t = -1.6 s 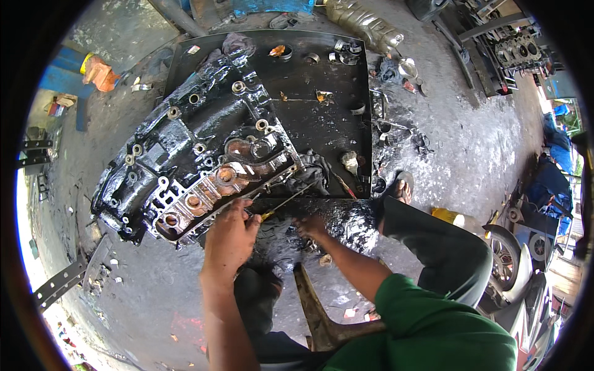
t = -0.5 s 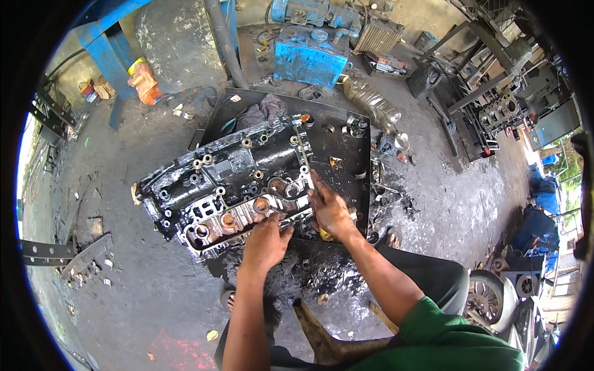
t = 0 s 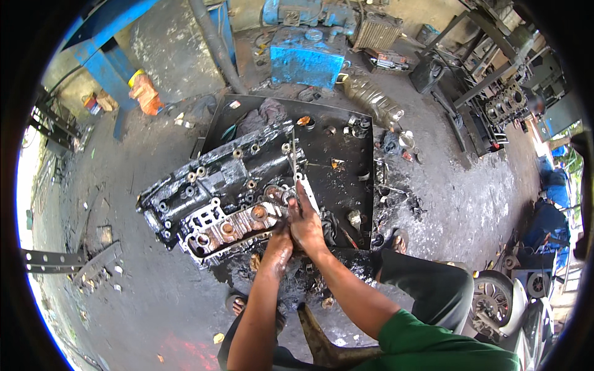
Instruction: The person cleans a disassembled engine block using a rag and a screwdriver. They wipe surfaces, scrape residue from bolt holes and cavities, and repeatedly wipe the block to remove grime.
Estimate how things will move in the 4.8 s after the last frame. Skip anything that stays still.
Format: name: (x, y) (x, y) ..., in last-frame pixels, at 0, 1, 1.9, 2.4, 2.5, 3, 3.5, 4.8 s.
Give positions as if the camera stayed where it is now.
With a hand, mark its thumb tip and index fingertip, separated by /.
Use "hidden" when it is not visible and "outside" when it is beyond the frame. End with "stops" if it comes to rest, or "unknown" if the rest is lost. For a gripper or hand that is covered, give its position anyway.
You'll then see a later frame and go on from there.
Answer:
long yellow-handled screwdriver: (297, 185) (309, 185) (310, 188) (299, 184) (304, 181) (315, 177) (320, 176) (312, 175)
left hand: (290, 226)/(292, 218) (316, 223)/(322, 220) (315, 218)/(321, 218) (294, 214)/(303, 217) (304, 219)/(310, 220) (325, 209)/(334, 213) (338, 213)/(345, 212) (332, 218)/(337, 215)
right hand: (288, 203)/(300, 186) (313, 205)/(314, 181) (310, 200)/(313, 178) (296, 201)/(301, 180) (302, 201)/(305, 180) (319, 198)/(318, 175) (327, 196)/(323, 175) (317, 195)/(317, 178)

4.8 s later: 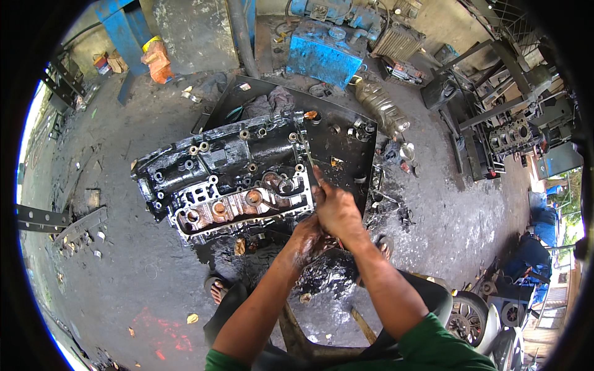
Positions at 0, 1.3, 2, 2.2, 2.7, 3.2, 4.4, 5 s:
long yellow-handled screwdriver: (315, 169) (326, 163) (331, 162) (325, 169) (317, 173) (325, 162) (330, 166) (340, 158)
left hand: (327, 214)/(331, 212) (340, 206)/(350, 201) (344, 197)/(357, 198) (338, 207)/(347, 203) (316, 211)/(327, 212) (331, 196)/(346, 198) (319, 232)/(308, 222) (319, 229)/(307, 218)
right hand: (317, 189)/(319, 172) (330, 175)/(328, 155) (334, 174)/(331, 155) (325, 181)/(327, 167) (315, 182)/(319, 171) (322, 175)/(319, 161) (334, 177)/(331, 158) (341, 167)/(339, 155)

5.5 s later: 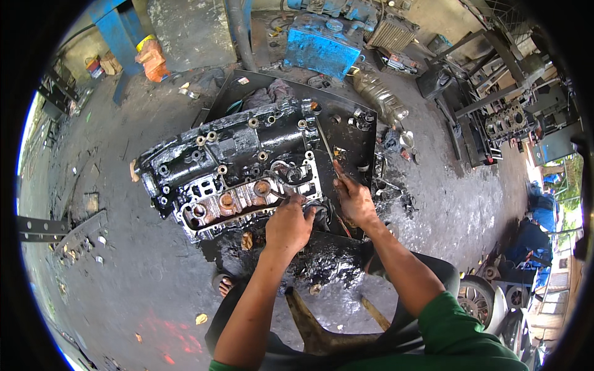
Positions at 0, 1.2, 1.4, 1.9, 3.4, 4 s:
long yellow-handled screwdriver: (335, 163) (340, 151) (347, 147) (354, 142) (327, 156) (319, 160)
left hand: (314, 208)/(301, 201) (327, 177)/(336, 179) (313, 173)/(323, 175) (309, 167)/(320, 169) (304, 167)/(315, 169) (293, 170)/(303, 169)
right hand: (336, 180)/(337, 160) (349, 164)/(343, 150) (356, 155)/(344, 144) (366, 144)/(351, 139) (335, 176)/(331, 155) (321, 179)/(322, 159)

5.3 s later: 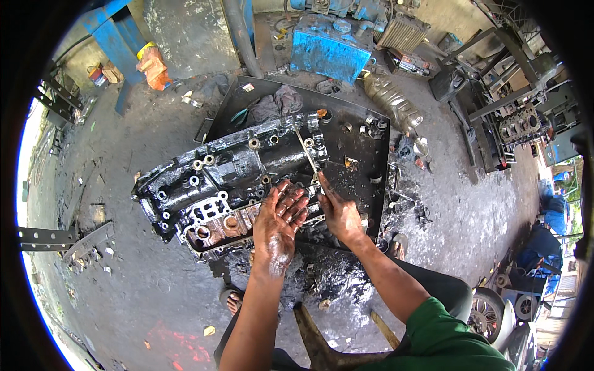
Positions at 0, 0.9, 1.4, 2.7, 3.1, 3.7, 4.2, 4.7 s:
long yellow-handled screwdriver: (316, 173) (365, 178) (354, 156) (291, 197) (326, 126) (331, 184) (345, 167) (329, 179)
left hand: (269, 193)/(285, 184) (290, 228)/(289, 223) (329, 265)/(319, 247) (343, 264)/(342, 243) (337, 273)/(331, 251) (337, 275)/(328, 259) (341, 272)/(333, 256) (333, 278)/(326, 262)
right hand: (325, 195)/(328, 170) (388, 214)/(380, 175) (368, 165)/(374, 160) (280, 201)/(284, 192) (330, 152)/(329, 152) (329, 197)/(334, 180) (356, 186)/(358, 167) (332, 204)/(335, 184)

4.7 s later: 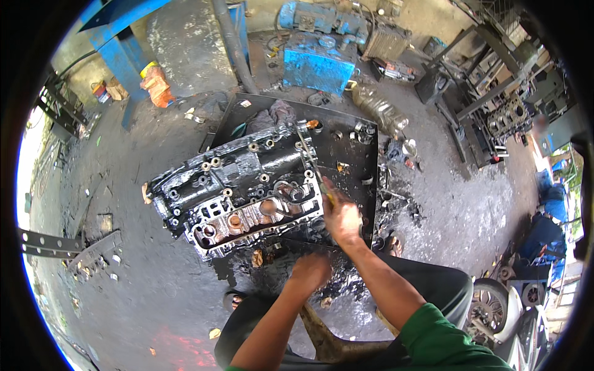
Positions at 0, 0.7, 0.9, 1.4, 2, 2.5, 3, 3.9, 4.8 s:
long yellow-handled screwdriver: (319, 176) (313, 176) (320, 176) (332, 151) (329, 158) (331, 151) (315, 172) (305, 173) (327, 150)
left hand: (329, 267)/(323, 254) (325, 266)/(319, 253) (326, 263)/(320, 251) (329, 261)/(324, 246) (329, 258)/(324, 244) (332, 256)/(326, 245) (336, 257)/(332, 244) (325, 254)/(319, 238) (329, 252)/(324, 236)
right hand: (323, 198)/(324, 179) (317, 202)/(319, 180) (324, 198)/(325, 178) (344, 165)/(350, 166) (337, 167)/(343, 168) (348, 162)/(354, 163) (326, 186)/(327, 171) (316, 184)/(329, 187) (341, 160)/(338, 149)

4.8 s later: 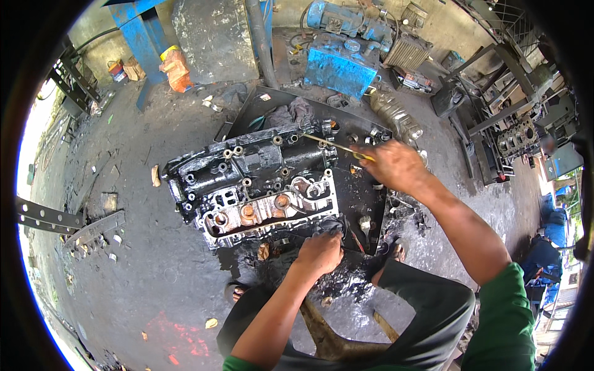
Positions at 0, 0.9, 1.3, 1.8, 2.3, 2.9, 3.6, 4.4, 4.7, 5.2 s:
long yellow-handled screwdriver: (351, 151) (344, 134) (335, 129) (313, 128) (340, 125) (323, 136) (318, 176) (291, 222) (287, 200) (295, 201)
left hand: (341, 251)/(337, 235) (336, 252)/(332, 239) (335, 253)/(330, 240) (339, 252)/(335, 239) (333, 253)/(330, 239) (338, 253)/(336, 239) (333, 248)/(331, 237) (295, 216)/(282, 211) (296, 209)/(293, 202) (296, 196)/(299, 197)
right hand: (364, 162)/(361, 152) (367, 143)/(355, 130) (350, 135)/(343, 127) (334, 130)/(340, 132) (364, 131)/(371, 131) (346, 148)/(355, 147) (326, 194)/(333, 187) (299, 219)/(288, 212) (294, 220)/(279, 217) (303, 206)/(295, 218)

